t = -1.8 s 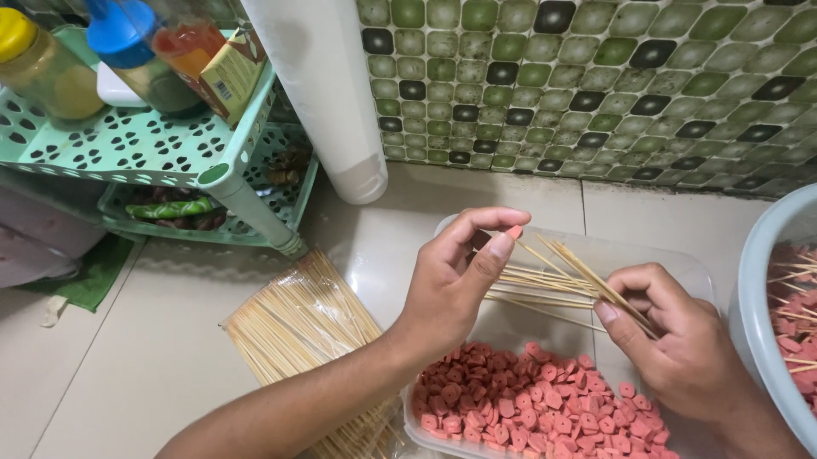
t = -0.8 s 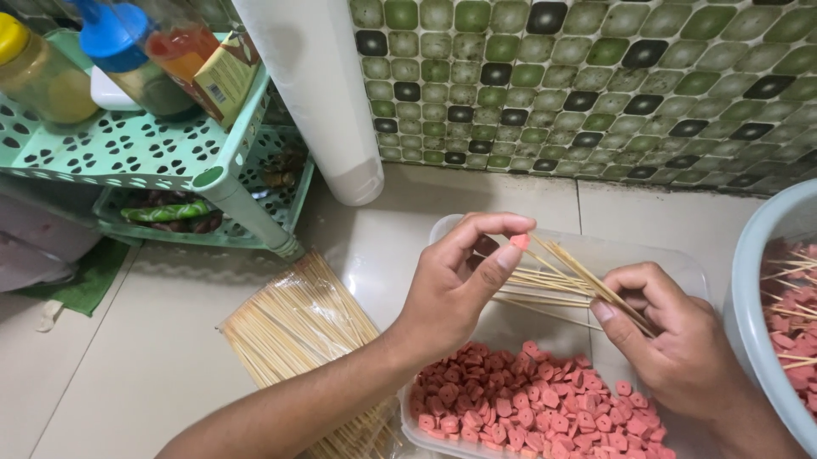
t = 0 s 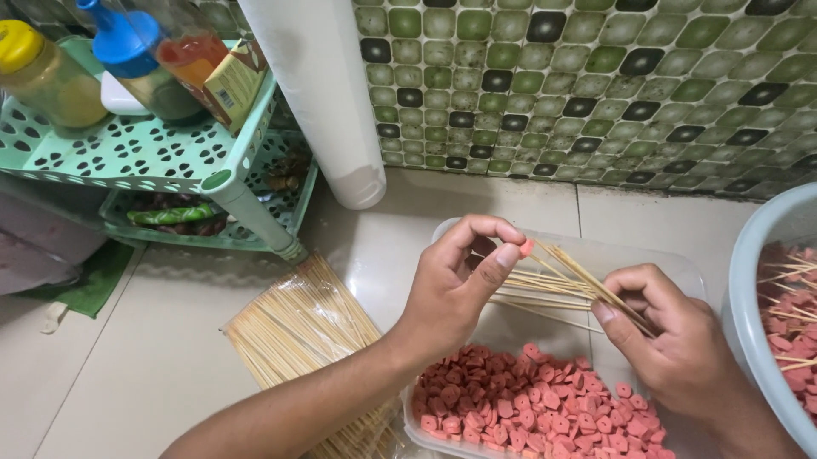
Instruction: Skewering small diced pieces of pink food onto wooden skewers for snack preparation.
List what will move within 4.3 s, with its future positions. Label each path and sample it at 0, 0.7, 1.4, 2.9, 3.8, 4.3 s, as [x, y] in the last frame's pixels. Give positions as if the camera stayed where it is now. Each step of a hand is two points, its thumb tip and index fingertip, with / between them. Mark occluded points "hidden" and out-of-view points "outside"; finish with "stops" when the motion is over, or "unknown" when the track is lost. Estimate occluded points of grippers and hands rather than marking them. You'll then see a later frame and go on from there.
bunch of wooden skewers: [600, 288] [581, 274] [508, 261] [521, 267] [568, 290] [598, 279]
small pink food slice: [526, 247] [501, 255] hidden hidden hidden hidden
left hand: [514, 253]/[521, 241] [538, 421]/[537, 411] [555, 452]/[550, 434] [558, 437]/[549, 411] [545, 376]/[544, 367] [554, 400]/[562, 391]
right hand: [603, 318]/[602, 300] [596, 306]/[579, 296] [542, 285]/[525, 270] [539, 286]/[519, 257] [588, 316]/[564, 294] [606, 305]/[586, 290]

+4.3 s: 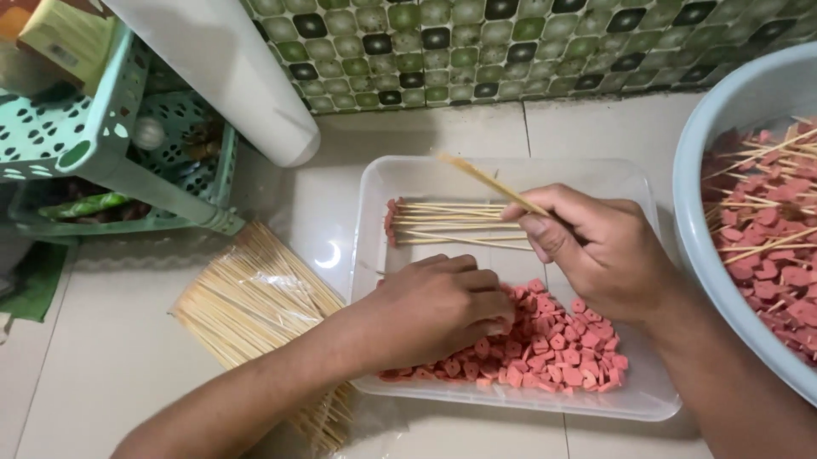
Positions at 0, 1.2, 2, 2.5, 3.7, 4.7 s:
bunch of wooden skewers: [517, 199] [523, 183] [522, 186] [533, 168] [529, 191] [523, 190]
small pink food slice: hidden hidden [574, 382] hidden [396, 157] [413, 162]
left hand: [490, 330]/[499, 320] [561, 373]/[575, 375] [554, 377]/[563, 379] [568, 369]/[599, 350] [397, 176]/[404, 143] [407, 181]/[424, 147]
right hand: [527, 225]/[506, 213] [535, 218]/[517, 211] [532, 218]/[517, 212] [541, 206]/[516, 201] [536, 231]/[525, 216] [534, 231]/[523, 215]

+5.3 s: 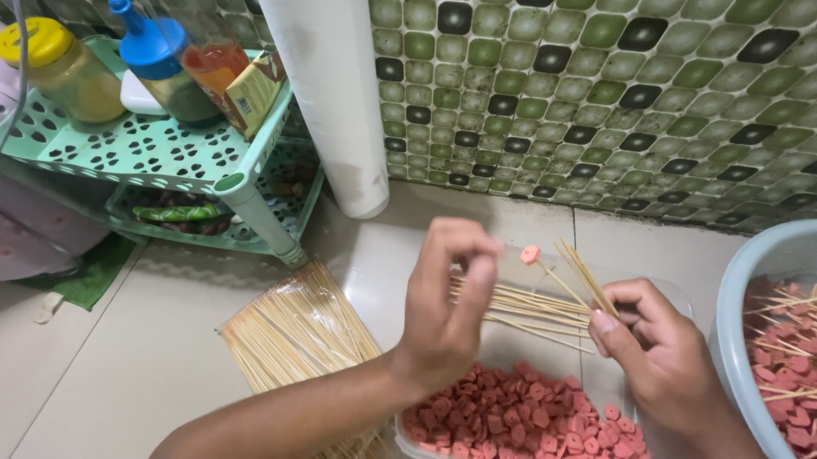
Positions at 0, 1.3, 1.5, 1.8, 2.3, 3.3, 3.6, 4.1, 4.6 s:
bunch of wooden skewers: [595, 288] [505, 278] [503, 281] [504, 281] [537, 289] [554, 317] [553, 320] stops
left hand: [488, 261]/[500, 252] outside/[546, 458] outside/[545, 455] outside/[548, 456] outside/[556, 452] [556, 440]/[592, 432] [552, 451]/[614, 450] [552, 449]/[596, 452] [533, 458]/[607, 452]
right hand: [600, 327]/[592, 313] [527, 295]/[516, 283] [525, 297]/[514, 288] [524, 298]/[514, 282] [567, 315]/[554, 291] [583, 337]/[571, 328] [582, 340]/[569, 329] [582, 344]/[565, 326] [581, 345]/[563, 326]

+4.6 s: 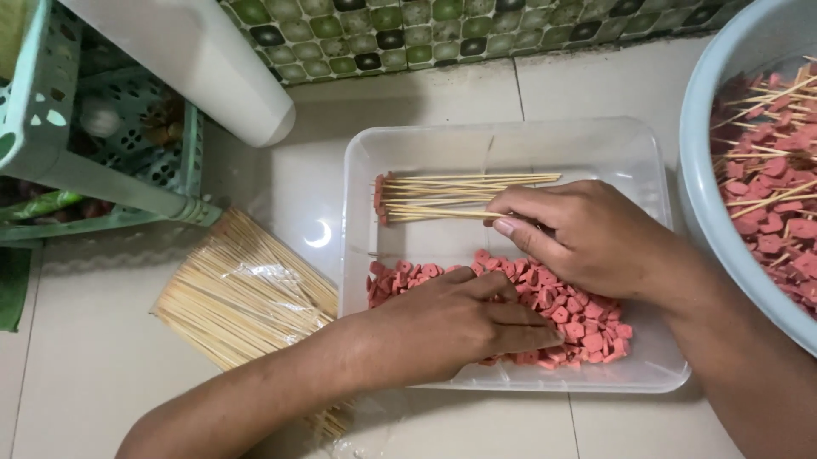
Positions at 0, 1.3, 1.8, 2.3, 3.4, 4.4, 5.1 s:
bunch of wooden skewers: [477, 215] [473, 210] [475, 216] [478, 217] [491, 188] [488, 188] [517, 167]
small pink food slice: hidden hidden hidden hidden hidden [533, 334] [387, 128]
left hand: [483, 354]/[555, 331] [484, 271]/[499, 258] [478, 279]/[489, 267] [474, 284]/[490, 268] [532, 304]/[544, 287] [521, 349]/[535, 333] [374, 150]/[397, 111]
right hand: [514, 230]/[493, 214] [504, 229]/[492, 234] [509, 230]/[494, 223] [512, 229]/[494, 222] [528, 210]/[509, 190] [522, 215]/[503, 190] [535, 208]/[525, 187]

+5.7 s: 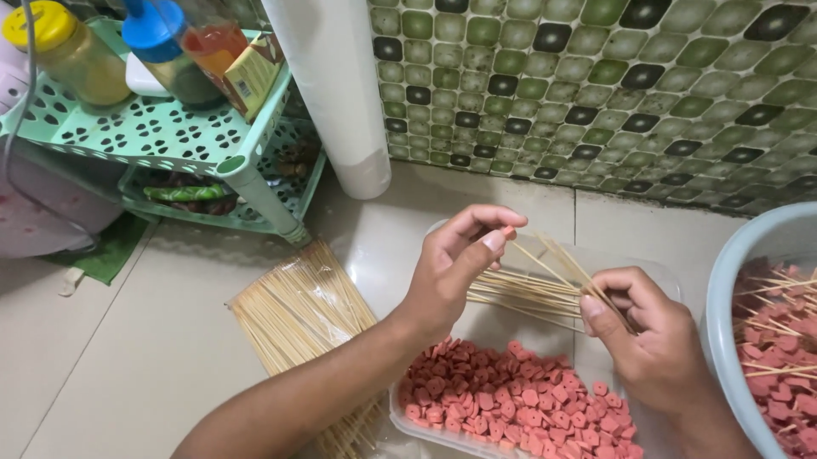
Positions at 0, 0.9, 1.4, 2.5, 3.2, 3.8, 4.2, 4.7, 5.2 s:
bunch of wooden skewers: [585, 279] [584, 277] [583, 272] [506, 250] [501, 257] [501, 255] [515, 248] [565, 322] [552, 327]
left hand: [498, 246]/[519, 225] [511, 255]/[528, 234] [502, 301]/[508, 272] [567, 444]/[571, 426] [570, 445]/[565, 427] [570, 445]/[565, 425] [575, 440]/[570, 417] [530, 376]/[549, 383] [546, 408]/[545, 404]
right hand: [590, 312]/[586, 296] [589, 312]/[590, 296] [590, 309]/[588, 293] [535, 270]/[519, 253] [528, 276]/[510, 255] [537, 270]/[516, 247] [550, 271]/[534, 244] [601, 356]/[585, 325] [588, 356]/[571, 328]

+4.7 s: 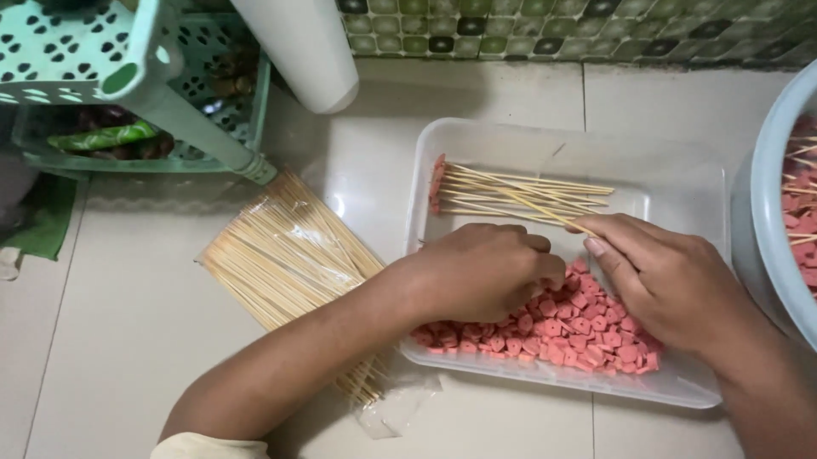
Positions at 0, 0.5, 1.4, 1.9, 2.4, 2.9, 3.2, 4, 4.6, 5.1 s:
bunch of wooden skewers: [562, 221] [548, 228] [556, 216] [556, 219] [554, 222] [598, 202] [596, 203] [603, 204] [605, 204] [623, 203]
small pink food slice: hidden hidden hidden hidden hidden [611, 370] [583, 363] [581, 331] [496, 137] [526, 137]
left hand: [527, 285]/[548, 288] [547, 315]/[545, 310] [522, 334]/[537, 333] [527, 339]/[543, 337] [533, 341]/[547, 352] [603, 378]/[626, 379] [549, 359]/[577, 363] [556, 336]/[577, 329] [497, 157]/[484, 132] [524, 167]/[509, 139]
right hand: [603, 251]/[584, 220] [589, 254]/[570, 226] [595, 243]/[580, 217] [596, 245]/[581, 222] [590, 248]/[577, 224] [615, 232]/[594, 208] [614, 235]/[592, 213] [619, 233]/[596, 213] [617, 243]/[604, 206] [621, 240]/[622, 218]

